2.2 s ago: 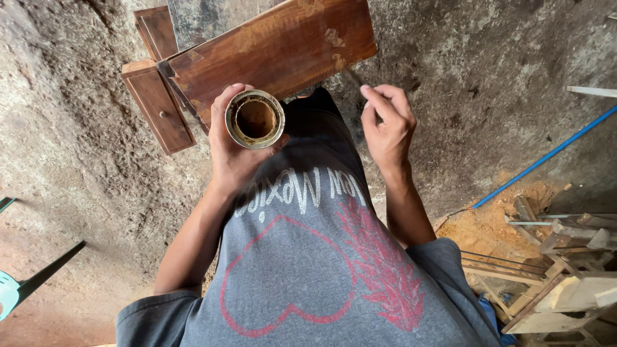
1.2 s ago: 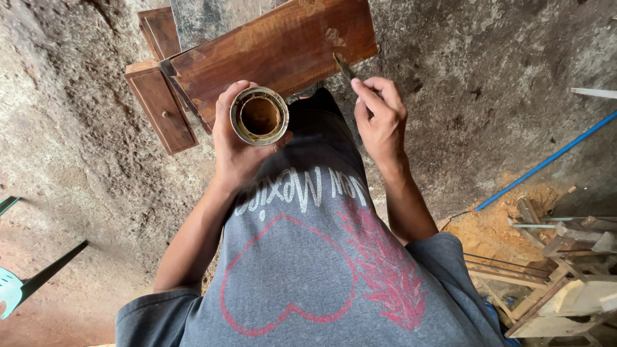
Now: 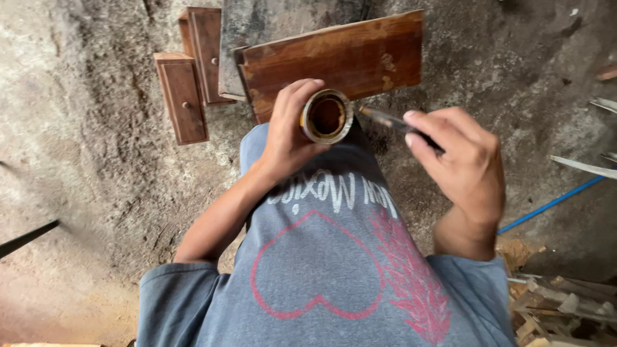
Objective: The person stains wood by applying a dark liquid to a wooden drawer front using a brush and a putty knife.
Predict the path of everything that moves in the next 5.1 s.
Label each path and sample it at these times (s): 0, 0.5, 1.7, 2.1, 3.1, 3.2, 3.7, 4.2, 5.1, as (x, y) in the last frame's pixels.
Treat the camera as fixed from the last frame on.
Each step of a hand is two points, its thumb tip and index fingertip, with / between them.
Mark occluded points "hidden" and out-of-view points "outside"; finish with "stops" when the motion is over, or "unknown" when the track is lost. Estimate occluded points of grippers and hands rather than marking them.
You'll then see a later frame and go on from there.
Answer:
small yellow tin can of wood filler: (326, 116) (321, 115) (327, 115) (326, 114) (200, 128) (207, 128) (211, 116) (217, 112) (241, 106)
small metal knife: (397, 124) (400, 80) (399, 78) (403, 85) (311, 100) (306, 98) (309, 96) (319, 97) (353, 94)
left hand: (328, 148)/(318, 85) (331, 139)/(316, 84) (338, 135)/(323, 83) (339, 135)/(323, 81) (245, 132)/(175, 107) (250, 134)/(183, 108) (252, 126)/(191, 97) (256, 123)/(196, 89) (273, 121)/(227, 82)
right hand: (408, 142)/(410, 121) (412, 99)/(411, 84) (405, 99)/(405, 83) (409, 105)/(409, 89) (332, 111)/(322, 100) (326, 110)/(316, 98) (332, 113)/(318, 98) (339, 116)/(323, 99) (353, 116)/(354, 98)

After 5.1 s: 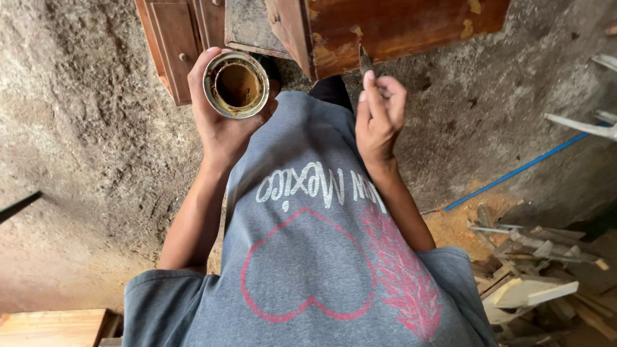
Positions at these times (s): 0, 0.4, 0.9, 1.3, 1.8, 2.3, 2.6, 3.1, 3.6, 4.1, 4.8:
small yellow tin can of wood filler: (235, 85) (243, 82) (243, 86) (244, 89) (236, 94) (237, 94) (235, 93) (236, 94) (231, 95) stops
small metal knife: (366, 67) (379, 97) (379, 87) (353, 79) (353, 73) (336, 73) (333, 71) (336, 83) (337, 52) (329, 55) (342, 37)
left hand: (275, 102)/(216, 56) (281, 104)/(225, 53) (282, 106)/(227, 56) (280, 109)/(224, 60) (274, 112)/(216, 67) (276, 111)/(216, 65) (275, 112)/(215, 65) (275, 112)/(215, 65) (271, 113)/(208, 63) stops
right hand: (365, 92)/(369, 72) (386, 117)/(392, 98) (381, 102)/(389, 81) (367, 98)/(366, 79) (361, 94)/(356, 73) (347, 97)/(339, 77) (345, 96)/(339, 74) (352, 101)/(343, 81) (353, 81)/(346, 59) (345, 84)/(335, 62) (353, 65)/(339, 42)

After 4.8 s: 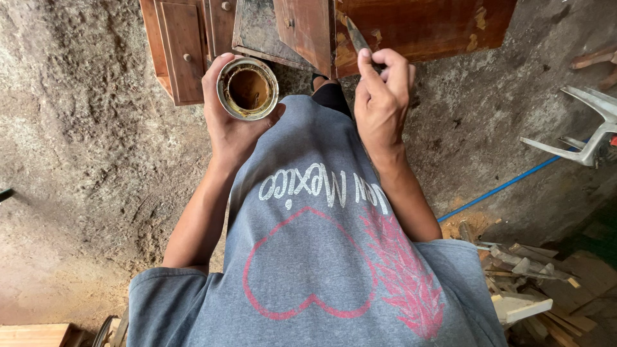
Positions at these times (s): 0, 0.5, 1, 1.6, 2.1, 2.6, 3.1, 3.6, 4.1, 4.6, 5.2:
small yellow tin can of wood filler: (247, 89) (248, 89) (261, 94) (319, 123) (345, 125) (325, 125) (408, 121) (432, 178) (415, 183) (434, 147) (442, 117)
small metal knife: (361, 42) (346, 49) (380, 77) (363, 87) (374, 92) (352, 96) (449, 96) (475, 176) (457, 181) (469, 148) (484, 107)
large wooden drawer with filler patches: (415, 29) (415, 29) (415, 29) (415, 29) (415, 29) (415, 29) (307, 28) (363, 67) (377, 63) (239, 66) (244, 60)
left hand: (284, 108)/(230, 57) (285, 109)/(230, 58) (294, 113)/(243, 60) (334, 151)/(314, 91) (350, 164)/(339, 106) (315, 173)/(283, 107) (241, 99)/(188, 33) (271, 98)/(250, 20) (298, 106)/(272, 32) (286, 79)/(297, 4) (286, 73)/(291, 7)
right hand: (367, 70)/(359, 46) (362, 78)/(354, 55) (384, 94)/(385, 80) (353, 110)/(351, 101) (357, 102)/(332, 103) (361, 112)/(309, 105) (457, 121)/(394, 84) (468, 200)/(433, 151) (451, 202)/(419, 150) (456, 145)/(437, 116) (475, 116)/(443, 89)

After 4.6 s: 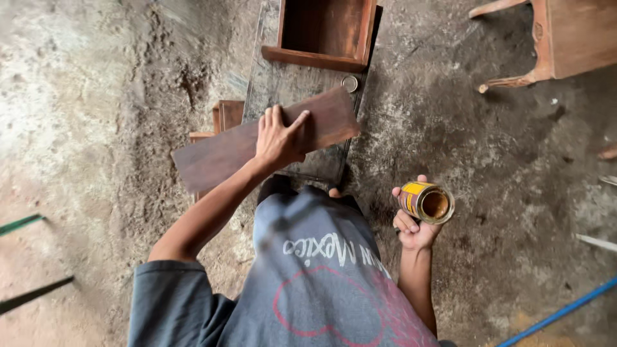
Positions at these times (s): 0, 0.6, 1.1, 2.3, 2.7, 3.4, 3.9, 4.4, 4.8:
small yellow tin can of wood filler: (427, 202) (427, 177) (403, 172) (448, 179) (458, 165) (415, 153) (322, 166) (297, 147) (298, 146)
small metal knife: (454, 197) (458, 165) (432, 158) (477, 171) (492, 155) (445, 134) (359, 143) (309, 142) (301, 144)
large wooden drawer with filler patches: (265, 140) (271, 140) (287, 139) (277, 130) (292, 136) (356, 104) stops
left hand: (300, 155)/(306, 105) (302, 156)/(304, 111) (244, 188)/(233, 134) (331, 143)/(329, 106) (359, 151)/(359, 124) (246, 164)/(209, 144) (336, 183)/(308, 140) (310, 162)/(283, 126) (312, 153)/(279, 128)
right hand: (446, 199)/(423, 176) (454, 174)/(422, 155) (424, 163)/(394, 148) (470, 171)/(440, 158) (481, 157)/(451, 143) (444, 140)/(402, 130) (349, 161)/(331, 140) (331, 149)/(316, 133) (314, 146)/(308, 138)

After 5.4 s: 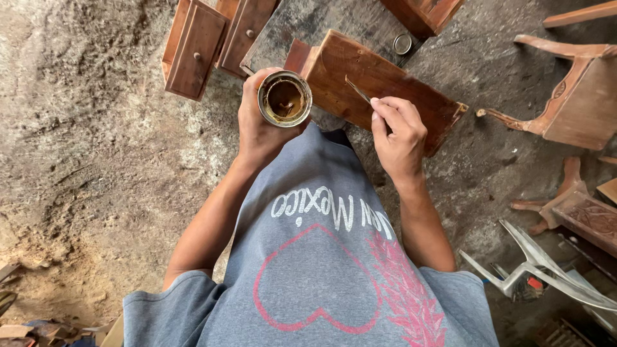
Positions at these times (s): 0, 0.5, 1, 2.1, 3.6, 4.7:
small yellow tin can of wood filler: (284, 98) (290, 99) (293, 98) (300, 97) (307, 98) (311, 123)
small metal knife: (363, 94) (366, 92) (366, 89) (362, 90) (350, 110) (312, 113)
left hand: (308, 116)/(277, 72) (314, 114)/(282, 70) (317, 115)/(286, 69) (322, 115)/(294, 68) (321, 116)/(296, 71) (317, 147)/(304, 97)
right hand: (375, 114)/(374, 102) (377, 111)/(373, 96) (377, 107)/(372, 91) (375, 110)/(368, 93) (369, 118)/(362, 99) (344, 133)/(348, 122)

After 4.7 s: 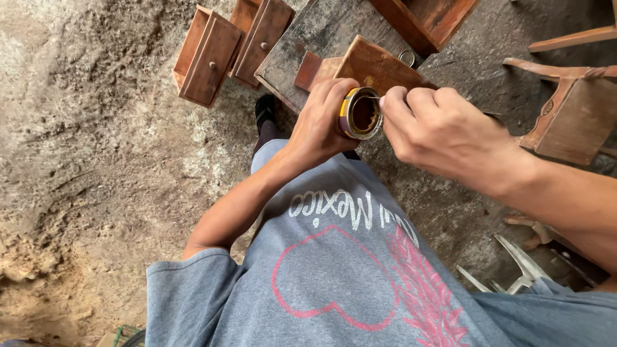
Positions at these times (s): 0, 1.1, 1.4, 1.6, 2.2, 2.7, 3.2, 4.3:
small yellow tin can of wood filler: (359, 113) (361, 108) (359, 106) (359, 101) (352, 97) (359, 104) (354, 106) (377, 119)
small metal knife: (377, 97) (374, 126) (386, 108) (396, 99) (393, 105) (372, 127) (427, 98) (400, 113)
left hand: (359, 138)/(358, 86) (367, 118)/(358, 75) (367, 112)/(353, 72) (368, 114)/(354, 68) (364, 101)/(339, 66) (364, 106)/(346, 76) (365, 129)/(349, 78) (372, 137)/(375, 86)
right hand: (409, 117)/(413, 105) (418, 139)/(409, 132) (398, 107)/(405, 104) (406, 102)/(410, 90) (410, 115)/(421, 115) (395, 143)/(395, 127) (449, 111)/(449, 89) (434, 125)/(439, 108)

